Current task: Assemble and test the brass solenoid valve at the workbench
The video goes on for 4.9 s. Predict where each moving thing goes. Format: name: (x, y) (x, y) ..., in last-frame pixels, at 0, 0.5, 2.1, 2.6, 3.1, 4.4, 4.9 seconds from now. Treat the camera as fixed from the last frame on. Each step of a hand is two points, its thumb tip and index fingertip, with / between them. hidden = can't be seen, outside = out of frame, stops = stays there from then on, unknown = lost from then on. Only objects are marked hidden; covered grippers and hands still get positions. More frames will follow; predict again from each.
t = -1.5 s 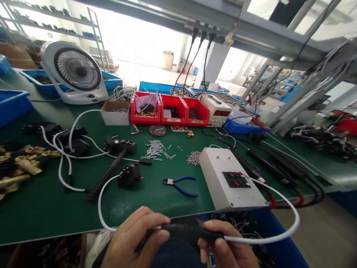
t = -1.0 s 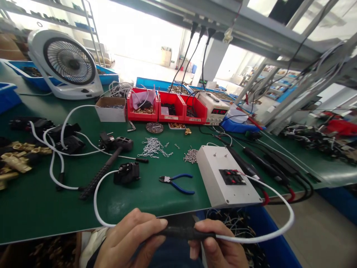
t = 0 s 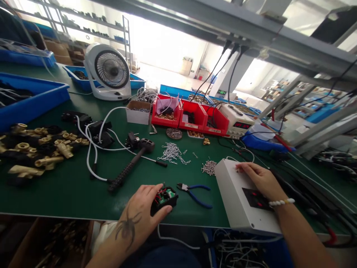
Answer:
black actuator with white cable: (165, 199) (179, 225) (160, 189) stops
brass valve body with black collar: hidden hidden hidden (28, 169) (154, 214) (184, 238) (181, 235)
left hand: (167, 202)/(163, 186) (183, 245)/(174, 200) (157, 182)/(155, 175) (34, 171)/(19, 168) (155, 207)/(150, 216) (156, 213)/(161, 186) (164, 191)/(161, 179)

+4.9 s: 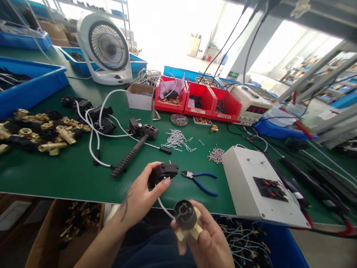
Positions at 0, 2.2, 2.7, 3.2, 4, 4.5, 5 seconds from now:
black actuator with white cable: (164, 174) (154, 166) (154, 159) (165, 157) (160, 159) (161, 158) (160, 163)
brass valve body with black collar: (187, 222) hidden hidden (170, 185) stops
left hand: (169, 177)/(165, 166) (150, 152)/(158, 157) (160, 151)/(161, 154) (168, 146)/(163, 161) (162, 143)/(159, 161) (164, 140)/(161, 158) (161, 153)/(159, 156)

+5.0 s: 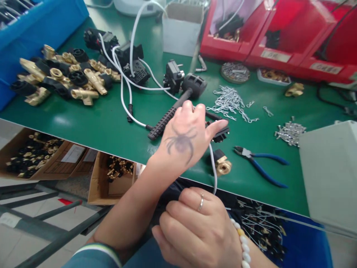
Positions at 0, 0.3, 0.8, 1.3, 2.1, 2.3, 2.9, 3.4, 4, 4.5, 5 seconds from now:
black actuator with white cable: (219, 132) (223, 127) (223, 127) (223, 127) (223, 127) (223, 127) (223, 127) (208, 117) (255, 134) hidden hidden
brass valve body with black collar: (221, 163) (221, 163) (221, 163) (221, 163) (221, 163) (221, 163) (221, 163) (219, 164) (258, 202) (265, 211) (274, 217)
left hand: (225, 117)/(215, 122) (219, 207)/(217, 216) (190, 84)/(201, 80) (181, 51)/(206, 42) (180, 52)/(208, 34) (182, 49)/(211, 33) (248, 71)/(222, 87) (211, 121)/(205, 108) (219, 111)/(225, 101) unknown
right hand: (157, 219)/(167, 233) (170, 226)/(168, 231) (177, 216)/(172, 214) (177, 183)/(196, 142) (179, 188)/(190, 147) (179, 191)/(192, 146) (233, 174)/(245, 153) (222, 177)/(221, 156) (289, 244)/(247, 176) (285, 233)/(256, 177) unknown

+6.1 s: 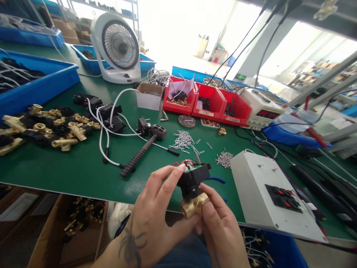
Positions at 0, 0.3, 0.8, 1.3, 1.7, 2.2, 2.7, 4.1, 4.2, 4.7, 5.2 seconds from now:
black actuator with white cable: (193, 176) (202, 190) (183, 182) (182, 180) (181, 181) (182, 180) (182, 180) (183, 181) (183, 181) (187, 183) (191, 198)
brass valve body with black collar: (195, 202) (212, 229) (189, 202) (188, 200) (187, 199) (186, 199) (186, 199) (187, 200) (187, 200) (191, 205) (195, 235)
small metal retaining clip: hidden hidden hidden hidden hidden (183, 147) (201, 160) hidden hidden hidden hidden
left hand: (193, 206)/(185, 166) (199, 230)/(194, 182) (184, 206)/(180, 177) (183, 203)/(181, 175) (182, 204)/(180, 174) (182, 205)/(180, 173) (182, 204)/(180, 173) (182, 205)/(180, 173) (182, 205)/(179, 173) (186, 209)/(183, 175) (203, 239)/(184, 192)
right hand: (208, 197)/(195, 184) (237, 182)/(209, 171) (263, 157)/(266, 155) (225, 149)/(224, 147) (175, 148)/(175, 146) (182, 144)/(180, 137) (202, 165)/(195, 158) (202, 158)/(200, 156) (198, 159)/(199, 158) (201, 173)/(202, 172) (200, 171)/(202, 169)

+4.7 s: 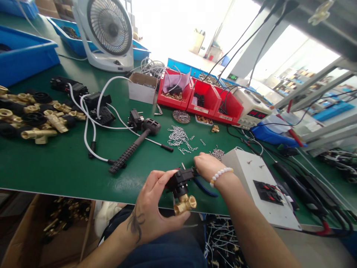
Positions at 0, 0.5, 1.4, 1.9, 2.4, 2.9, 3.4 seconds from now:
black actuator with white cable: (181, 179) (186, 197) (182, 189) (183, 189) (178, 190) (175, 179) (175, 181)
brass valve body with black collar: (185, 203) (192, 237) (190, 226) (191, 227) (184, 220) (179, 199) (178, 200)
blue-handled cutting pliers: (204, 186) (204, 186) (204, 186) (204, 186) (201, 184) (200, 183) (231, 194)
small metal retaining clip: hidden hidden (204, 208) (186, 205) (180, 200) (177, 187) (177, 188)
left hand: (179, 206)/(177, 171) (198, 237)/(181, 191) (178, 223)/(176, 179) (182, 227)/(175, 180) (179, 219)/(178, 179) (175, 201)/(172, 168) (175, 203)/(174, 170)
right hand: (193, 169)/(195, 167) (193, 167)/(195, 165) (214, 196)/(209, 204) (200, 202)/(192, 200) (194, 194)/(186, 186) (203, 188)/(202, 179) (221, 184)/(218, 178)

